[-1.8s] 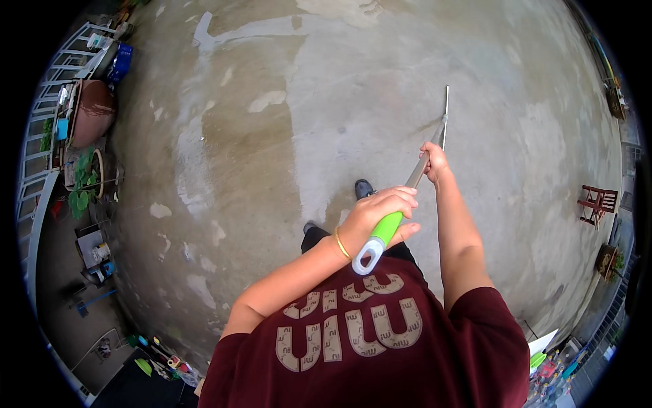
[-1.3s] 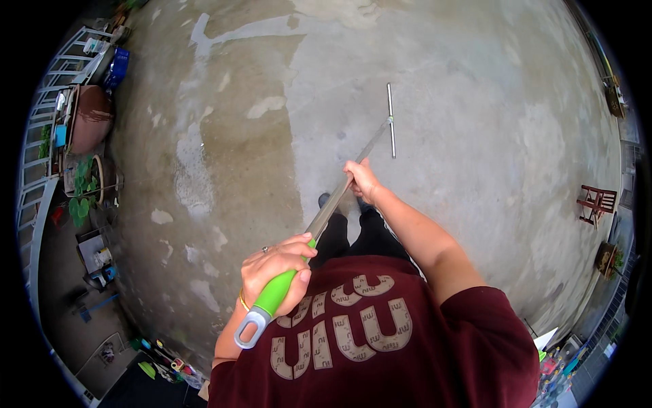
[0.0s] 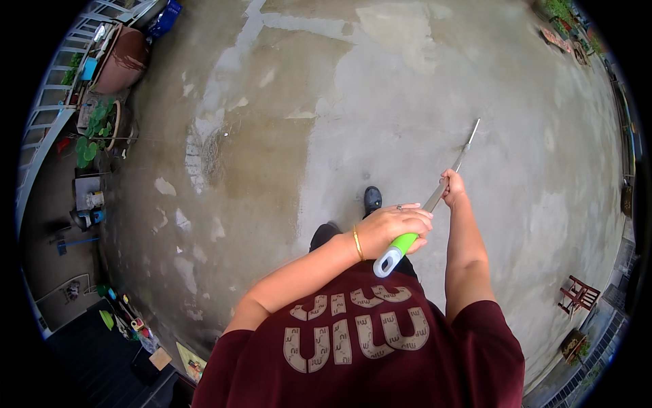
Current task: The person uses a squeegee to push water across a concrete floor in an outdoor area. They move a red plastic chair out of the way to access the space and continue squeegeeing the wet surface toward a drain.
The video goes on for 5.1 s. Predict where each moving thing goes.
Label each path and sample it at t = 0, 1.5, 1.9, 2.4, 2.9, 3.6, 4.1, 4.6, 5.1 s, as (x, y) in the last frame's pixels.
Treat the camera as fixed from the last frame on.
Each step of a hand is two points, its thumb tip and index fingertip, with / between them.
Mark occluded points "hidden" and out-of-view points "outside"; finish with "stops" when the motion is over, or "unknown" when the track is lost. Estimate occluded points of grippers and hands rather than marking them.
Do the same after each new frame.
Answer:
long floor squeegee with green grip: (437, 195) (424, 82) (333, 85) (210, 151) (297, 30) (249, 40) (178, 103) (153, 80) (195, 77)
left hand: (421, 241)/(420, 235) (417, 86)/(412, 78) (313, 100)/(304, 93) (186, 170)/(179, 176) (272, 33)/(264, 29) (220, 37)/(212, 36) (150, 87)/(144, 89) (147, 58)/(143, 64) (239, 92)/(239, 96)
right hand: (441, 172)/(444, 176) (425, 83)/(430, 84) (343, 85)/(349, 84) (224, 158)/(231, 156) (313, 37)/(319, 38) (270, 50)/(276, 47) (200, 117)/(206, 113) (124, 35)/(114, 41) (141, 57)/(137, 61)

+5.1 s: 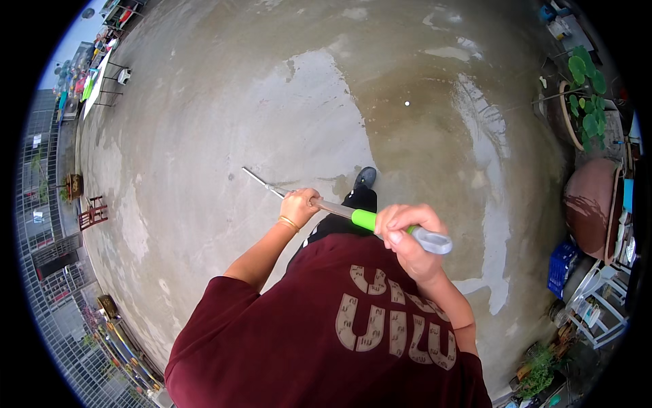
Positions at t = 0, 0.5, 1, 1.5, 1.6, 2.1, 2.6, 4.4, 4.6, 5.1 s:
long floor squeegee with green grip: (328, 206) (399, 130) (494, 102) (354, 159) (377, 142) (446, 68) (260, 99) (373, 9) outside (270, 2)
left hand: (317, 201)/(316, 196) (390, 136)/(392, 135) (473, 111)/(477, 111) (345, 173)/(340, 162) (367, 158)/(363, 147) (420, 81)/(424, 78) (277, 112)/(274, 106) (382, 39)/(384, 37) (393, 30)/(394, 28) (273, 26)/(272, 25)
right hand: (394, 235)/(398, 223) (524, 130)/(521, 123) (623, 162)/(621, 149) (448, 135)/(448, 139) (484, 113)/(487, 121) (591, 90)/(574, 100) (275, 57)/(290, 58) outside outside outside

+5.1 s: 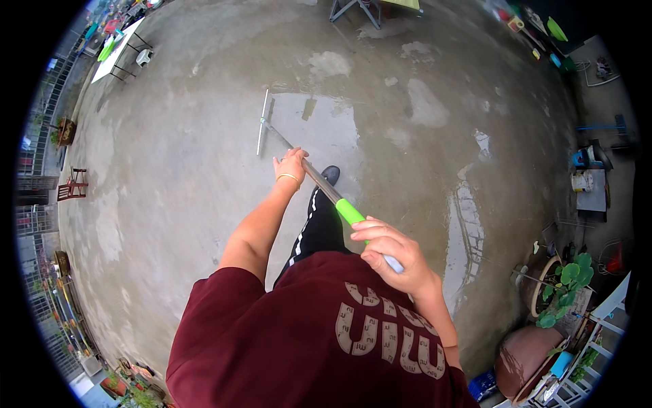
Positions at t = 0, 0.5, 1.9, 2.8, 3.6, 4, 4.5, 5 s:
long floor squeegee with green grip: (315, 175) (402, 134) (337, 1) (346, 15) (384, 60) (385, 77) (487, 121) (444, 45)
left hand: (307, 163)/(307, 158) (392, 156)/(396, 156) (350, 41)/(353, 41) (346, 40)/(351, 37) (371, 93)/(370, 89) (366, 101)/(368, 102) (469, 152)/(471, 152) (426, 60)/(427, 62)
right hand: (366, 256)/(371, 257) (499, 157)/(495, 186) outside outside (447, 42)/(446, 48) (457, 76)/(452, 67) (547, 112)/(550, 116) (486, 49)/(485, 50)

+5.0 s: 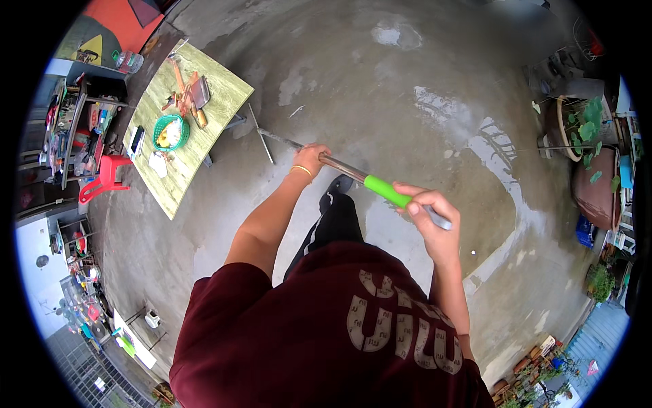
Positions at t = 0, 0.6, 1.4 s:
long floor squeegee with green grip: (338, 165) (461, 166) (396, 255)
left hand: (328, 159)/(329, 156) (446, 164)/(448, 165) (403, 274)/(413, 270)
right hand: (417, 209)/(417, 210) (535, 253)/(534, 255) (407, 261)/(402, 254)

